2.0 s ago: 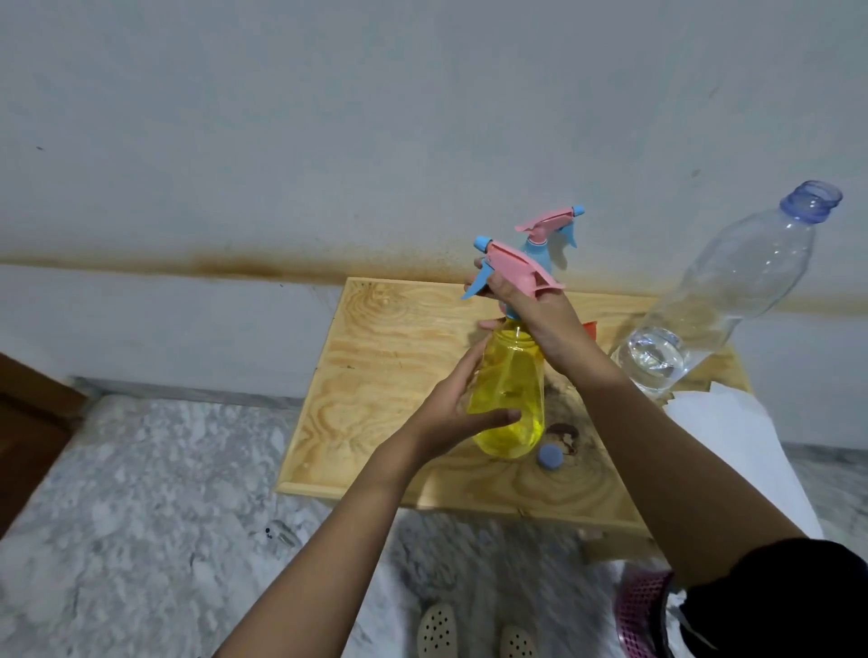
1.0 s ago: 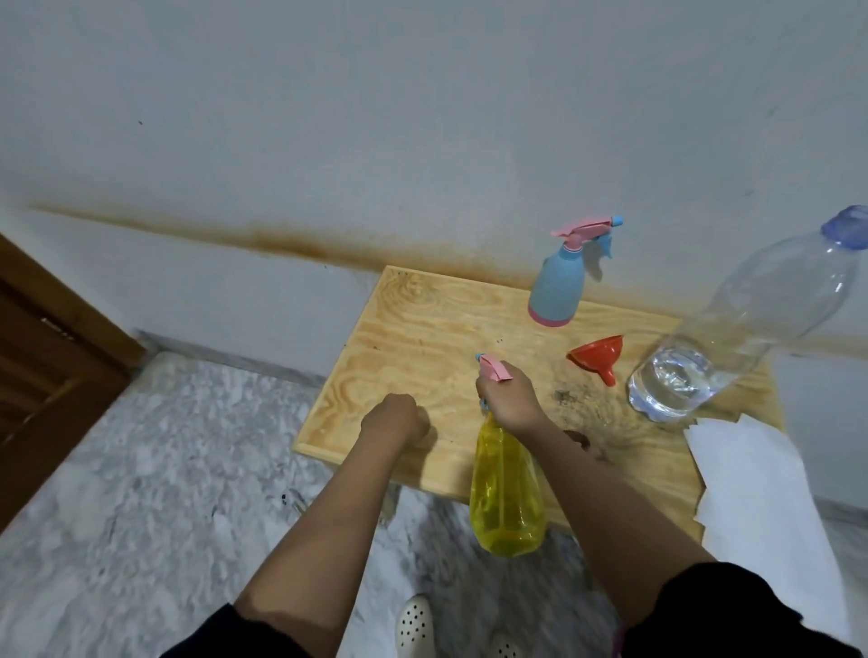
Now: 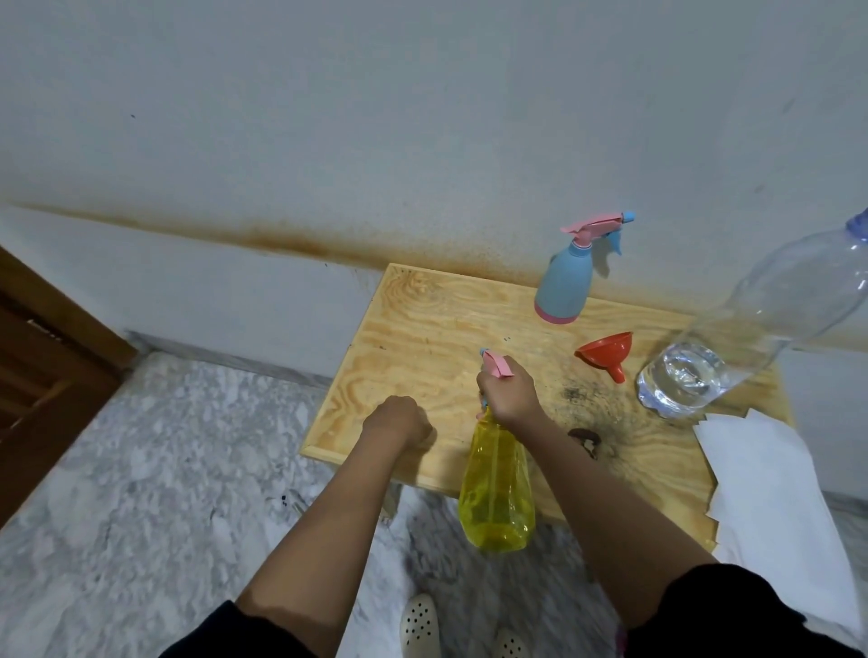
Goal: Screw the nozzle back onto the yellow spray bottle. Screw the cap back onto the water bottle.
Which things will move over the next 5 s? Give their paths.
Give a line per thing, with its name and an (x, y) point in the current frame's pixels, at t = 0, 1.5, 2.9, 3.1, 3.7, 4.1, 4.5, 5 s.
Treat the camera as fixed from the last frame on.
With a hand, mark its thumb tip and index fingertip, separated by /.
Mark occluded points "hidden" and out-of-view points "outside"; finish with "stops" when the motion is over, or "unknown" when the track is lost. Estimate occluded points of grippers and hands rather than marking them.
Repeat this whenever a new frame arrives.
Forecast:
yellow spray bottle: (496, 472) (499, 281) (501, 261) stops
blue bottle cap: (570, 459) (570, 459) hidden hidden (570, 457) (696, 421) outside outside
left hand: (424, 422)/(408, 426) (511, 309)/(507, 261) (499, 275)/(480, 266) (500, 294)/(498, 280) (807, 321)/(787, 240) (790, 315)/(781, 246) (794, 313)/(790, 239) (785, 313)/(787, 238)
right hand: (484, 376)/(480, 370) (492, 246)/(527, 219) (533, 240)/(557, 212) (559, 276)/(566, 257) (567, 450)/(583, 441) (674, 418)/(696, 411) outside outside

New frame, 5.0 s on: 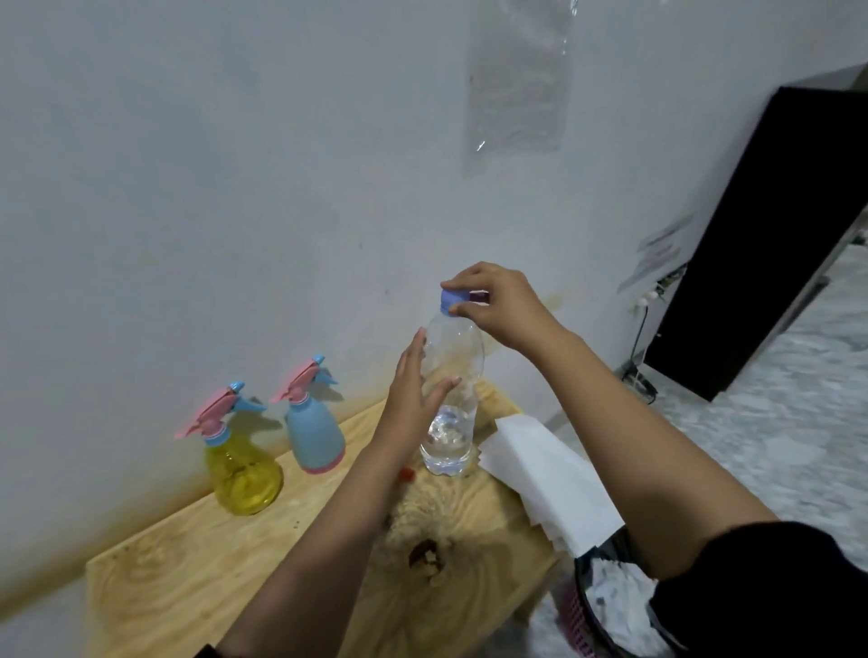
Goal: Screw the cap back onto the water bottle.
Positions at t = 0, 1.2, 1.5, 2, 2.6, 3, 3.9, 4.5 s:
blue bottle cap: (454, 298) (448, 295) (449, 298) (452, 299) (454, 296) (454, 300) (410, 250) (405, 249)
clear plastic water bottle: (452, 380) (448, 377) (449, 378) (449, 377) (449, 367) (448, 365) (416, 312) (409, 310)
red funnel: (406, 473) (406, 473) (406, 473) (406, 473) (403, 466) (396, 466) (375, 416) (379, 421)
left hand: (456, 375)/(421, 327) (449, 368)/(414, 323) (451, 371)/(414, 327) (451, 372)/(416, 327) (415, 468)/(411, 417) (391, 461)/(402, 425) (389, 401)/(362, 398) (391, 421)/(362, 407)
right hand: (452, 306)/(443, 284) (441, 300)/(439, 283) (427, 302)/(448, 304) (435, 305)/(441, 298) (433, 373)/(472, 310) (421, 429)/(454, 367) (401, 363)/(427, 320) (401, 368)/(421, 322)

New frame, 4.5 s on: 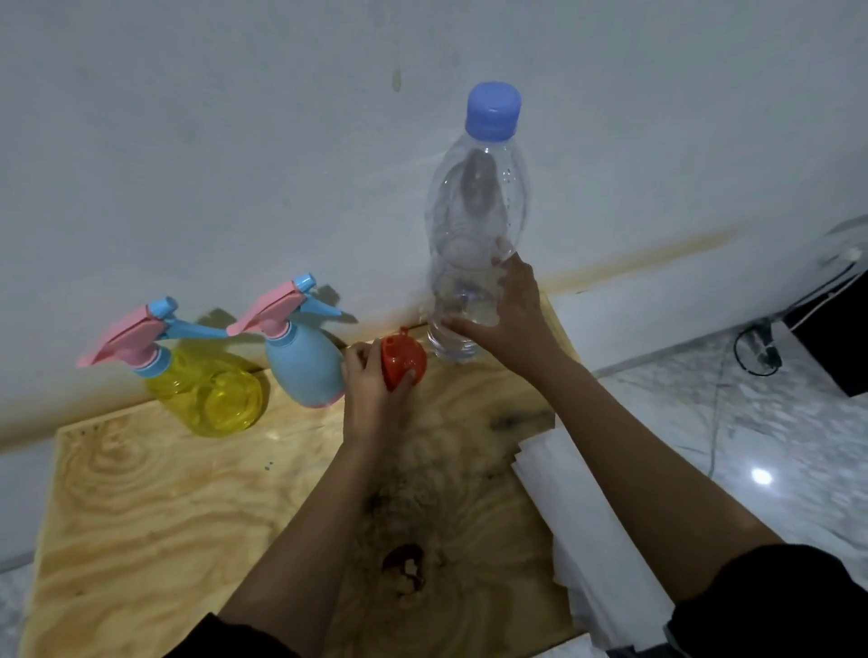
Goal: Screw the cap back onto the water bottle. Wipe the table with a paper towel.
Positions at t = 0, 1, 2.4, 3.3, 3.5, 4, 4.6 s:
white paper towel sheet: hidden (596, 528) (608, 422) (434, 494) (437, 490) (360, 488) (206, 498)
left hand: (414, 370)/(382, 338) (545, 447)/(543, 425) (563, 394)/(568, 390) (288, 565)/(263, 516) (144, 633)/(100, 603) outside/(44, 630) outside/(27, 640)
right hand: (436, 320)/(493, 245) (616, 446)/(612, 429) (671, 426)/(663, 429) (416, 511)/(421, 454) (404, 501)/(424, 452) (310, 494)/(347, 450) (147, 538)/(192, 469)

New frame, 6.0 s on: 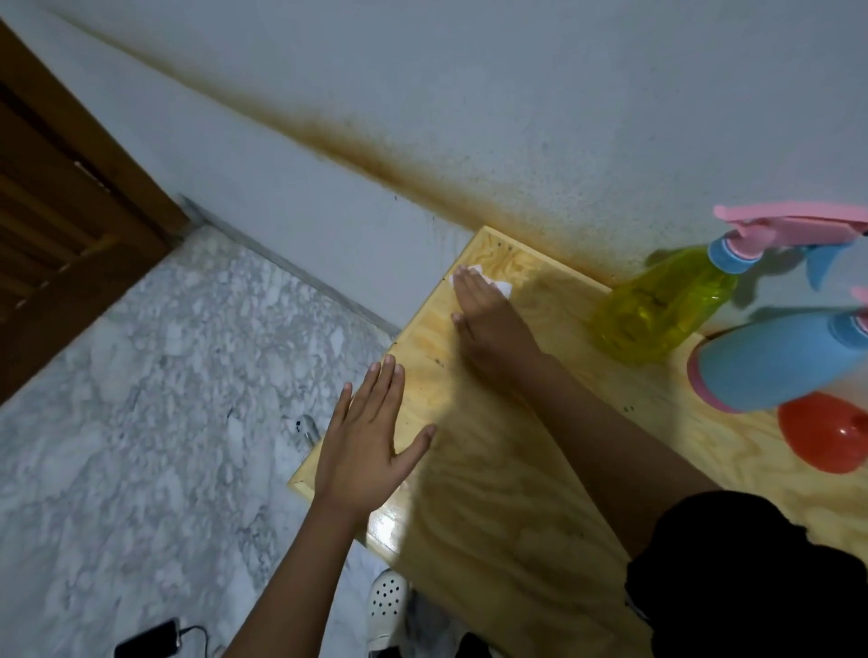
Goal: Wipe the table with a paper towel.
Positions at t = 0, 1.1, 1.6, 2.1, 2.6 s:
white paper towel sheet: (484, 285) (444, 339) (677, 518) (483, 460) (527, 629)
left hand: (431, 422)/(398, 360) (375, 475)/(350, 404) (399, 489)/(378, 423) (372, 508)/(373, 427) (440, 601)/(425, 543)
right hand: (455, 312)/(456, 270) (415, 368)/(429, 330) (624, 525)/(664, 495) (465, 509)/(470, 442) outside

